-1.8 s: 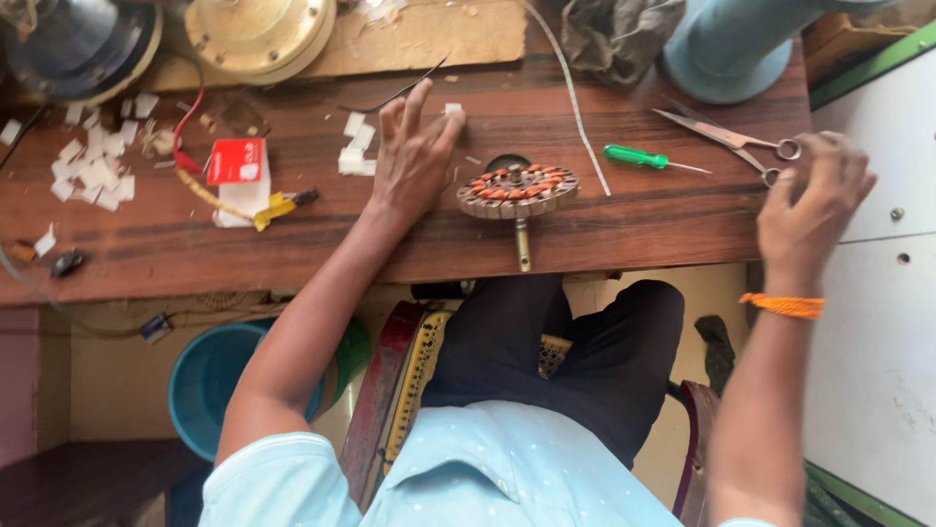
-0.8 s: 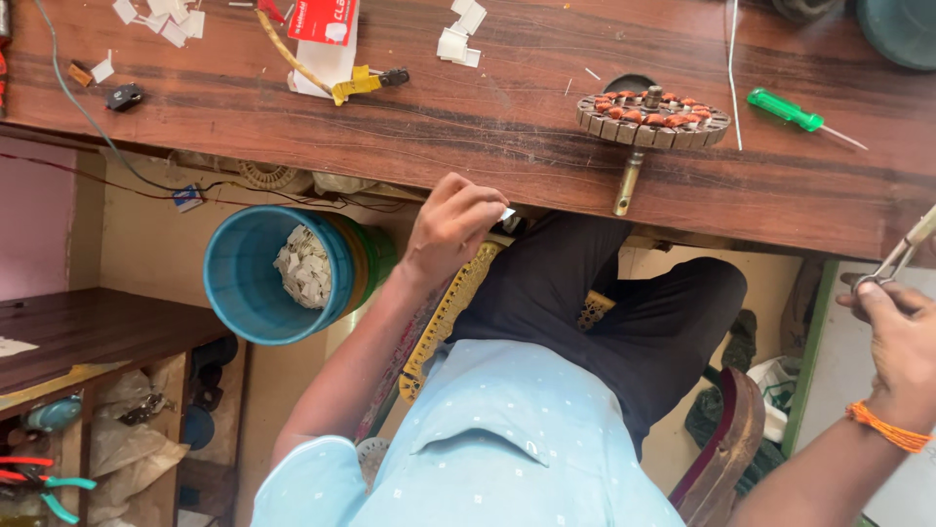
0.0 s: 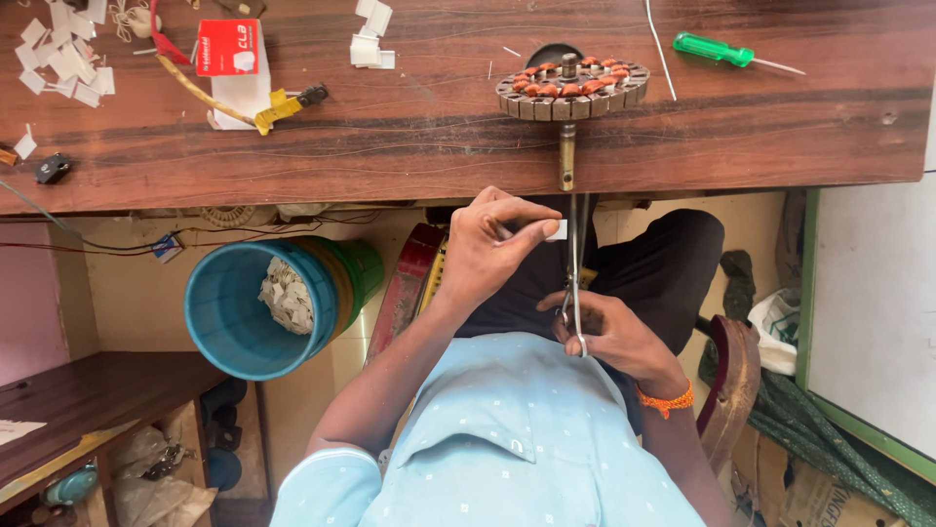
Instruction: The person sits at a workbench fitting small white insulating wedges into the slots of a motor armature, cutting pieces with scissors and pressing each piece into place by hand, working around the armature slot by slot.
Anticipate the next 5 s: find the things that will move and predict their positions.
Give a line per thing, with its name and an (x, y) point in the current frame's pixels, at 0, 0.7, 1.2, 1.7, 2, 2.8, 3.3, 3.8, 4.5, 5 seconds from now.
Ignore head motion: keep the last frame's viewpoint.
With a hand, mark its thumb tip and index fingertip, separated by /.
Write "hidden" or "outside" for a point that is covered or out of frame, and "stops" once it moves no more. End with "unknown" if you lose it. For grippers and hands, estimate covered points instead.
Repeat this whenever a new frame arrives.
metal scissors: (575, 271) (565, 281) (904, 147) (860, 35) stops
small white insulating piece: (557, 230) (551, 237) (565, 265) (577, 272) (585, 245) (562, 231) (559, 215) (598, 217) (565, 235) (545, 233)
left hand: (549, 228)/(551, 211) (545, 228)/(550, 222) (558, 260)/(565, 251) (571, 269)/(571, 264) (577, 243)/(575, 239) (557, 230)/(558, 225) (553, 222)/(552, 213) (585, 222)/(588, 208) (560, 235)/(559, 230) (530, 236)/(534, 225)
right hand: (559, 353)/(542, 312) (556, 362)/(544, 337) (808, 220)/(865, 178) (697, 219)/(702, 193) (586, 249)/(592, 230) (570, 237)/(576, 220) (563, 213)/(557, 207) (600, 213)/(608, 191) (565, 241)/(574, 233) (551, 233)/(546, 220)

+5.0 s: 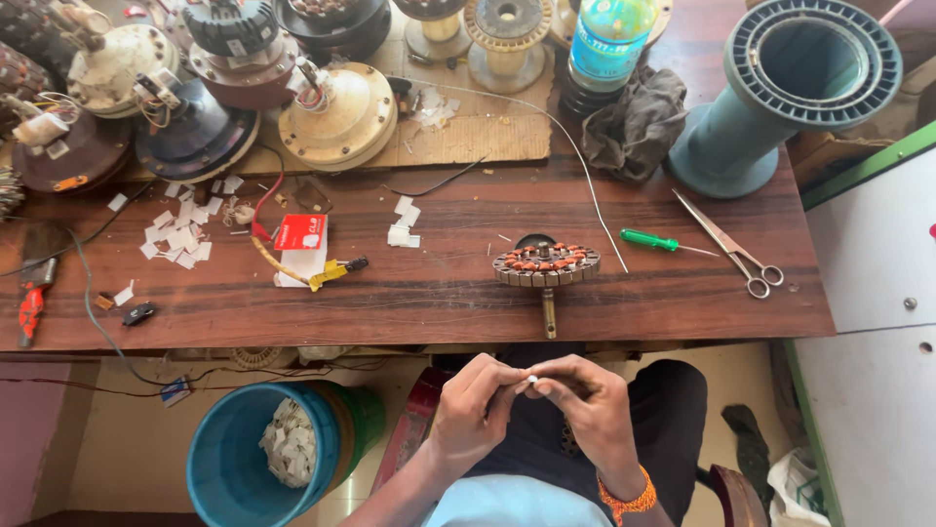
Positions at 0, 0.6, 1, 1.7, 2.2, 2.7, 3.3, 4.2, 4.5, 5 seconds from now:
small white insulating piece: (532, 381) (527, 381) (534, 392) (548, 412) (532, 403) (592, 417) (695, 422) (580, 260) (588, 260) (581, 274)
left hand: (519, 383)/(522, 373) (519, 388)/(523, 375) (512, 373)/(510, 366) (539, 421)/(544, 401) (529, 411)/(525, 406) (543, 398)/(540, 359) (537, 276)/(536, 218) (558, 271)/(560, 221) (564, 269)/(576, 229) (573, 286)/(580, 242)
right hand: (538, 381)/(534, 370) (534, 383)/(532, 370) (522, 374)/(521, 364) (561, 405)/(561, 402) (546, 399)/(542, 398) (599, 428)/(594, 426) (695, 424)/(701, 418) (595, 259)/(588, 253) (600, 261)/(601, 252) (592, 276)/(598, 272)

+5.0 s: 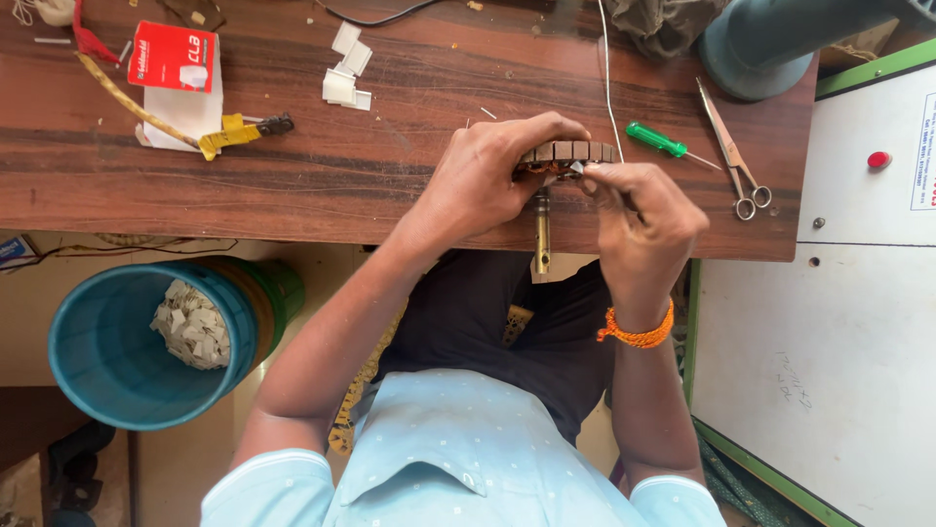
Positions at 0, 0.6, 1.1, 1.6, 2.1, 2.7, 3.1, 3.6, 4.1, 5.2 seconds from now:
motor armature with copper windings: (556, 155) (558, 168) (562, 161) (572, 156) (590, 157) (589, 153) (575, 150) (553, 176) (555, 186) (548, 202)
small white insulating piece: (576, 168) (574, 182) (572, 174) (582, 170) (591, 171) (582, 179) (575, 184) (567, 190) (562, 198) hidden
left hand: (564, 182)/(587, 127) (548, 185)/(563, 156) (552, 180)/(543, 163) (556, 176)/(546, 164) (565, 177)/(555, 167) (562, 177)/(557, 167) (558, 166)/(546, 153) (556, 200)/(558, 141) (554, 200)/(543, 164) (543, 229)/(533, 192)
right hand: (589, 172)/(598, 169) (593, 183)/(593, 178) (594, 188)/(584, 177) (605, 180)/(595, 169) (616, 180)/(602, 176) (607, 184)/(596, 178) (592, 176)/(578, 162) (558, 191)/(577, 145) (559, 199)/(573, 152) (554, 230)/(567, 177)

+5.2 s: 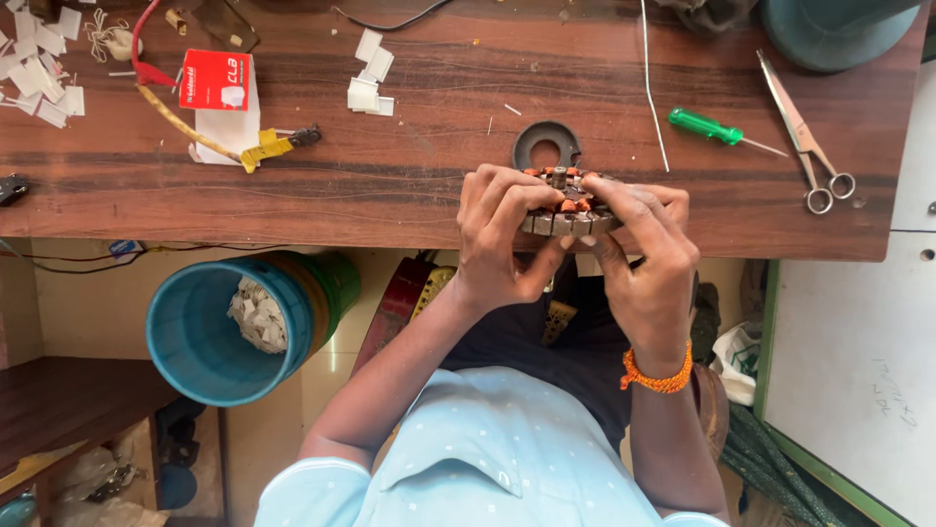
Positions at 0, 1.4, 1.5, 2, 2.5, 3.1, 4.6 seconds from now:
motor armature with copper windings: (567, 208) (566, 182) (568, 168) (568, 173) (574, 173) (580, 160) (552, 152)
left hand: (568, 233)/(555, 195) (546, 206)/(559, 133) (542, 192)/(559, 121) (531, 194)/(578, 142) (557, 192)/(599, 145) (546, 183)/(589, 151) outside
right hand: (582, 233)/(592, 178) (614, 184)/(617, 133) (624, 167)/(636, 122) (606, 211)/(608, 193) (592, 213)/(582, 189) (603, 186)/(596, 194) (769, 197)/(767, 175)

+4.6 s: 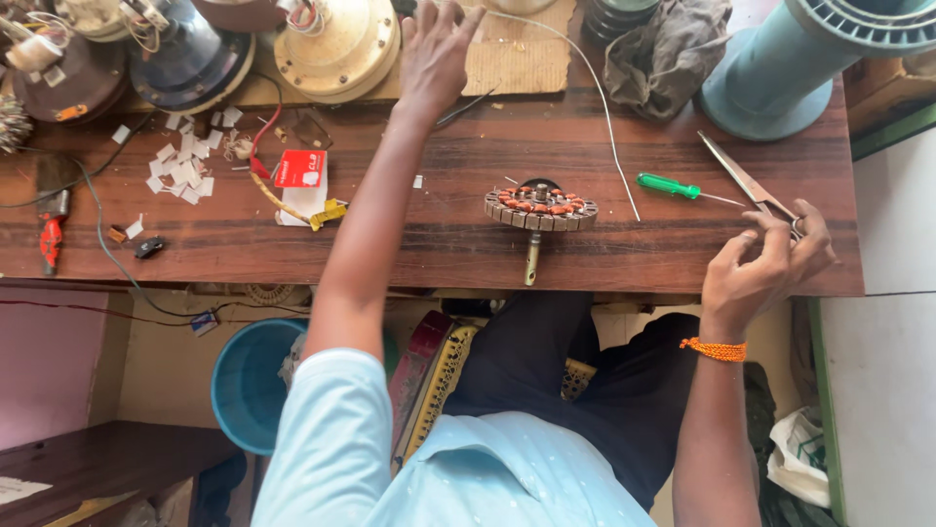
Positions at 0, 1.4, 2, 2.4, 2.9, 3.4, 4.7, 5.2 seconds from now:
metal scissors: (755, 192) (755, 192) (755, 192) (755, 192) (755, 192) (755, 192) (764, 206) (777, 263)
small white insulating piece: hidden hidden (471, 132) (475, 122) (475, 122) (475, 122) hidden (478, 319)
short black wire: (462, 110) (481, 95) (476, 145) (458, 141) (464, 126) (495, 134) (393, 143) (393, 143)
left hand: (447, 47)/(479, 0) (452, 114)/(464, 75) (459, 143)/(466, 115) (441, 149)/(442, 137) (433, 124)/(439, 82) (459, 131)/(483, 104) (457, 193)/(433, 183) (475, 305)/(478, 304)
right hand: (750, 248)/(743, 229) (737, 241)/(732, 226) (750, 250)/(742, 240) (753, 251)/(739, 239) (756, 248)/(746, 233) (814, 254)/(796, 243) (800, 274)/(799, 263) (770, 321)/(807, 275)

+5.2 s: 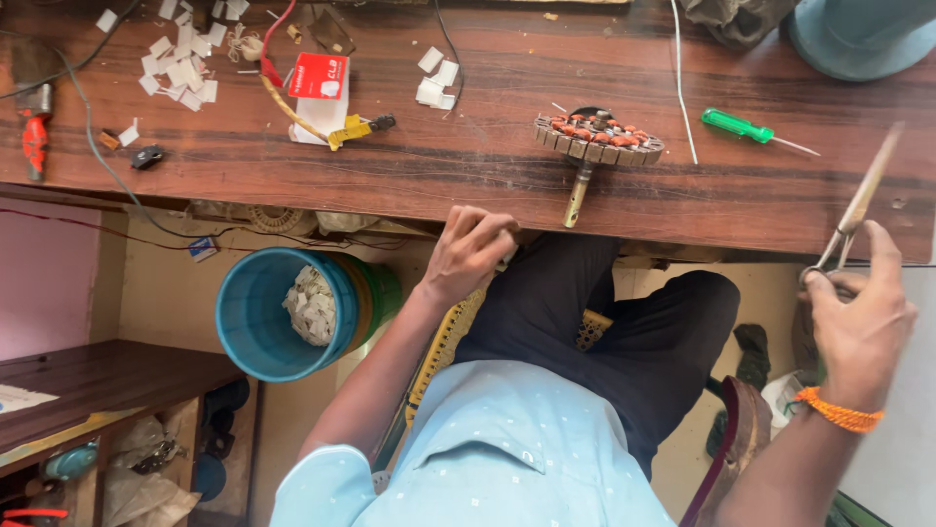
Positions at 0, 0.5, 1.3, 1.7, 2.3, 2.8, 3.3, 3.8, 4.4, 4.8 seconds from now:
metal scissors: (851, 220) (794, 335) (611, 333) (593, 328) (594, 332) (610, 332) (873, 146) (803, 144) (826, 115) (826, 115)
small white insulating piece: (506, 259) (538, 292) (576, 288) (588, 280) (587, 289) (582, 283) (576, 310) (607, 299) stops
left hand: (504, 245)/(509, 243) (519, 303)/(523, 294) (567, 291)/(581, 279) (585, 274)/(588, 276) (584, 283)/(585, 286) (580, 278)/(582, 280) (570, 308)/(575, 307) (599, 300)/(595, 297) (601, 291)/(599, 288) (610, 291)/(612, 289)
right hand: (815, 282)/(868, 236) (723, 327)/(746, 321) (581, 393)/(578, 359) (578, 408)/(563, 370) (581, 415)/(567, 369) (592, 397)/(581, 371) (855, 211)/(910, 182) (832, 188)/(842, 179) (616, 294)/(621, 275) (618, 297)/(626, 290)

